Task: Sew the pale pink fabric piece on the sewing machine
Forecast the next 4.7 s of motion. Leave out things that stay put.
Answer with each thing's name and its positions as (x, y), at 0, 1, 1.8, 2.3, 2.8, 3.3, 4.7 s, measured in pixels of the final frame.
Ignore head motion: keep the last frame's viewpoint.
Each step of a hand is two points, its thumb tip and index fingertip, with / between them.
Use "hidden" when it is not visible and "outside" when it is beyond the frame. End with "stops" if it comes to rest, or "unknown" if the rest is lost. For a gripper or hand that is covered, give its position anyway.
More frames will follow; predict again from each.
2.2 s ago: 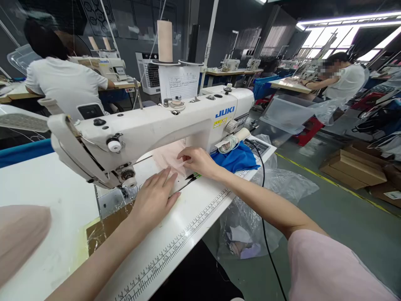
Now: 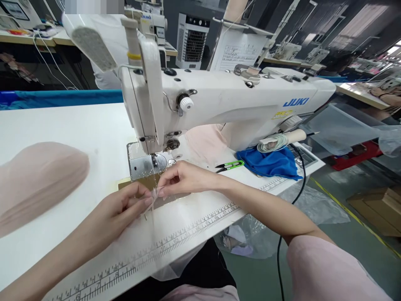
sheer pale pink fabric piece: (164, 232) (155, 207) (156, 212) (156, 218) (161, 203) (163, 197) (165, 188)
left hand: (154, 198)/(149, 204) (144, 187)/(147, 193) (145, 188)/(149, 182) (152, 195)/(153, 202) (148, 190)/(156, 181) (157, 191)/(162, 187) (158, 186)/(161, 175)
right hand: (158, 198)/(157, 197) (154, 183)/(152, 183) (154, 187)/(150, 191) (156, 193)/(158, 197) (160, 176)/(161, 181) (160, 179)/(148, 172) (171, 170)/(165, 167)

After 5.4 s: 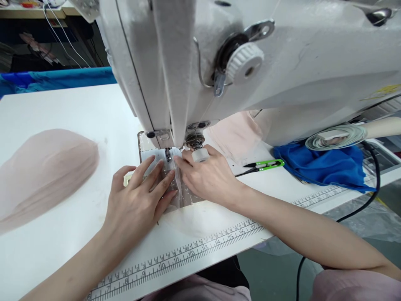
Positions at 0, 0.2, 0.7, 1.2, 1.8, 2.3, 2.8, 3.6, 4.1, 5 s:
sheer pale pink fabric piece: (179, 189) (179, 189) (180, 188) (172, 185) (174, 177) (174, 183) (175, 183) (172, 169) (171, 170) (171, 165)
left hand: (170, 187)/(174, 174) (170, 186)/(173, 173) (169, 186)/(173, 170) (162, 204)/(166, 205) (165, 181)/(174, 182) (171, 199)/(172, 204) (168, 205)/(179, 193) (163, 185)/(176, 172) (162, 180)/(168, 171) (167, 172)/(168, 174)
right hand: (185, 167)/(178, 161) (185, 167)/(178, 161) (187, 166)/(180, 162) (191, 193)/(194, 203) (182, 175)/(181, 181) (187, 187)/(186, 193) (186, 187)/(186, 194) (180, 171)/(179, 176) (178, 172)/(175, 171) (176, 163)/(177, 162)

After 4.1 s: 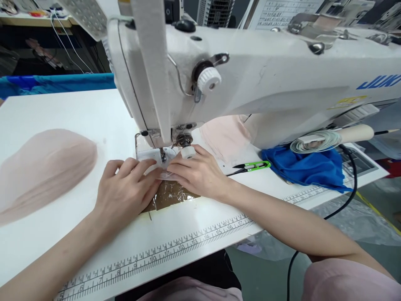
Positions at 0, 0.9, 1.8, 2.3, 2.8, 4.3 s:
left hand: (156, 178)/(162, 169) (160, 170)/(162, 172) (164, 186)/(167, 181) (160, 186)/(169, 177) (157, 178)/(169, 169) (152, 175)/(165, 168)
right hand: (171, 169)/(169, 170) (169, 161)/(171, 161) (177, 175)/(176, 182) (178, 176)/(175, 181) (178, 168)/(175, 176) (172, 168)/(169, 168)

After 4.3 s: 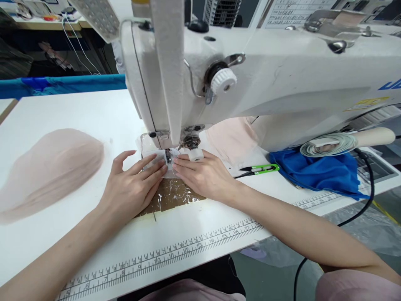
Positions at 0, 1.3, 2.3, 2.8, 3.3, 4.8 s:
sheer pale pink fabric piece: (169, 163) (164, 158) (173, 178) stops
left hand: (158, 175)/(171, 169) (164, 174)/(164, 157) (166, 179)/(172, 169) (170, 186)/(173, 167) (170, 186)/(173, 168) (161, 190)/(173, 176)
right hand: (178, 170)/(175, 169) (181, 164)/(176, 163) (179, 170)/(179, 167) (178, 171)/(175, 161) (177, 171)/(176, 162) (183, 179)/(180, 187)

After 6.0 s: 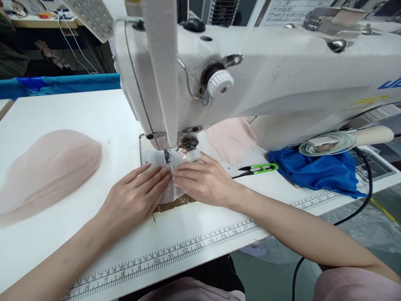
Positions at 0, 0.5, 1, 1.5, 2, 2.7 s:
sheer pale pink fabric piece: (172, 175) (170, 169) (169, 163) (167, 160) (161, 155) (140, 154)
left hand: (164, 189)/(173, 175) (163, 185)/(171, 170) (160, 184)/(170, 172) (164, 187)/(171, 174) (164, 178)/(168, 163) (162, 180)/(155, 169)
right hand: (180, 177)/(177, 181) (178, 174)/(174, 178) (178, 173)/(172, 176) (182, 176)/(171, 174) (183, 167)/(171, 165) (182, 172)/(171, 172)

